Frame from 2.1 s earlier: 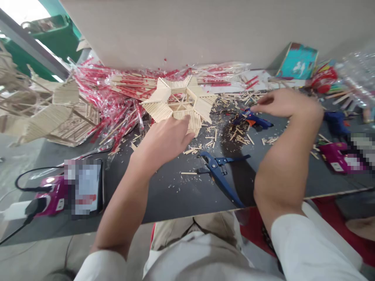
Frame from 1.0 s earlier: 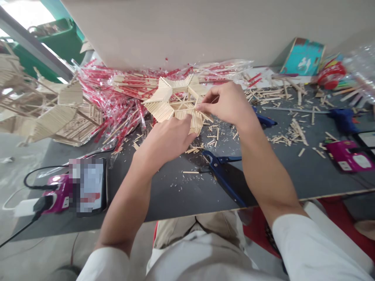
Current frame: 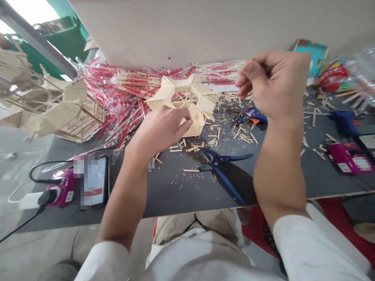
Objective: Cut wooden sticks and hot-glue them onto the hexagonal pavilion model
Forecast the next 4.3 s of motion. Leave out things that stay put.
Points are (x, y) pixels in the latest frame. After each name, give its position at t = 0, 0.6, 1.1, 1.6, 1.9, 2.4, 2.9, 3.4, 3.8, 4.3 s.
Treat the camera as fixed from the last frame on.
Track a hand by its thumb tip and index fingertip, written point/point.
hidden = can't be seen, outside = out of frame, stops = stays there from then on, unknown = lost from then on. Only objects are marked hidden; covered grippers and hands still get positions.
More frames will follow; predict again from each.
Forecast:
blue hot glue gun with orange trigger: (253, 116) (253, 116) (253, 116) (257, 115) (255, 117) (265, 90) (233, 81) (228, 88) stops
left hand: (190, 121)/(187, 122) (192, 125)/(189, 126) (184, 123)/(182, 125) (175, 107)/(179, 108) (183, 120)/(190, 118) (179, 104)/(181, 111) (174, 104)/(174, 80) (177, 106)/(173, 94) (185, 114)/(180, 106) (187, 115)/(181, 109)
right hand: (240, 62)/(238, 79) (241, 105)/(247, 102) unknown

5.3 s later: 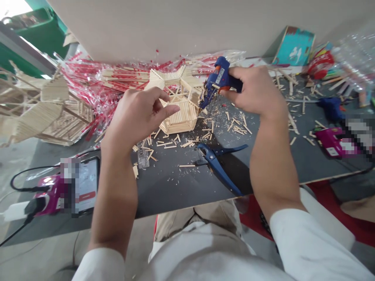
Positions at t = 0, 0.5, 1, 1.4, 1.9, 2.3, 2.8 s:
blue hot glue gun with orange trigger: (218, 78) (219, 76) (221, 74) (223, 71) (226, 69) (232, 61) (254, 77)
left hand: (175, 109)/(169, 104) (179, 110)/(172, 105) (178, 108)/(174, 104) (180, 109)/(174, 104) (179, 109)/(175, 104) (179, 110)/(177, 101) (179, 109)/(176, 107)
right hand: (218, 94)/(219, 90) (219, 93)/(221, 88) (221, 89)/(220, 82) (223, 89)/(222, 78) (224, 88)/(226, 76) (228, 84)/(233, 68) (250, 93)/(257, 90)

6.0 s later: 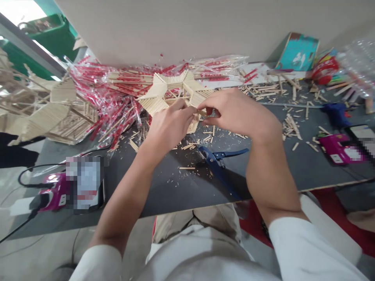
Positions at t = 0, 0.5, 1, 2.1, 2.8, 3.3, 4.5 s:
left hand: (191, 116)/(198, 114) (196, 114)/(197, 114) (198, 108)/(195, 110) (196, 124)/(198, 124) (197, 121)/(194, 129) stops
right hand: (206, 120)/(198, 116) (207, 117)/(200, 117) (203, 119)/(200, 116) (197, 107)/(198, 110) (197, 107)/(200, 111) (200, 108)/(200, 111) (200, 111)/(200, 111)

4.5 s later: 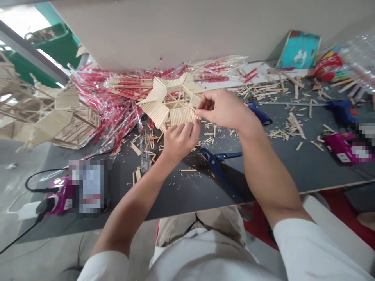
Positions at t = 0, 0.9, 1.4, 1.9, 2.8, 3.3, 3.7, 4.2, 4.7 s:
short wooden stick: (195, 113) (197, 111) (196, 112) (196, 112) (198, 117) (200, 120) (198, 118) stops
left hand: (197, 124)/(194, 133) (196, 123)/(196, 116) (194, 122)/(196, 117) (196, 122)/(195, 114) (195, 124)/(193, 120) (196, 125)/(194, 115) stops
right hand: (199, 113)/(199, 113) (199, 111)/(201, 113) (198, 112)/(200, 113) (199, 112)/(199, 113) (202, 118)/(197, 117) (204, 130)/(202, 120) (196, 124)/(197, 118) stops

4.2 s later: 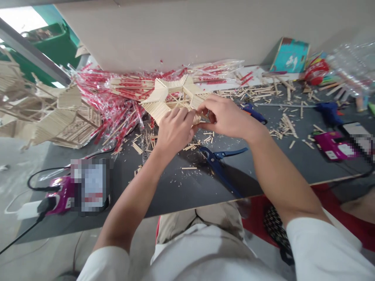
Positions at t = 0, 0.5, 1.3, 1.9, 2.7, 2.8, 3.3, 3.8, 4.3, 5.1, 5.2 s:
blue hot glue gun with orange trigger: (252, 113) (252, 113) (252, 113) (245, 110) (251, 113) stops
thin wooden stick piece: hidden hidden hidden hidden hidden hidden hidden hidden (193, 144) (204, 120) (203, 119)
left hand: (196, 124)/(195, 116) (198, 124)/(195, 115) (196, 124)/(196, 114) (202, 126)/(193, 113) (198, 128)/(194, 115) (197, 127)/(193, 115) (193, 126)/(192, 117) (194, 126)/(193, 118) (190, 149)/(188, 142) (188, 142)/(184, 143) (188, 143)/(185, 144)
right hand: (197, 127)/(198, 118) (199, 125)/(199, 118) (198, 126)/(199, 118) (239, 110)/(242, 104) (248, 102)/(248, 100) (239, 103)/(239, 105) (194, 126)/(207, 122) (200, 121)/(211, 121) (196, 146)/(195, 143) (204, 122)/(213, 120) (200, 124)/(209, 121)

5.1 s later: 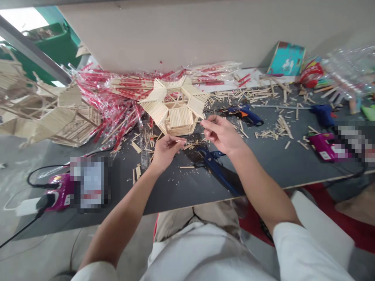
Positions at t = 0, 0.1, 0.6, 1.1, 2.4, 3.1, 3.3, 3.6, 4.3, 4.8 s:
thin wooden stick piece: (201, 119) (200, 119) (192, 119) (192, 118) (190, 116) stops
right hand: (201, 121)/(210, 120) (196, 123)/(206, 121) (187, 122)/(204, 114) (192, 122)/(202, 114) (196, 124)/(192, 126) (194, 121)/(186, 127) (194, 120)/(187, 128) (194, 120)/(186, 127) (191, 122)/(188, 129) (194, 121)/(194, 129)

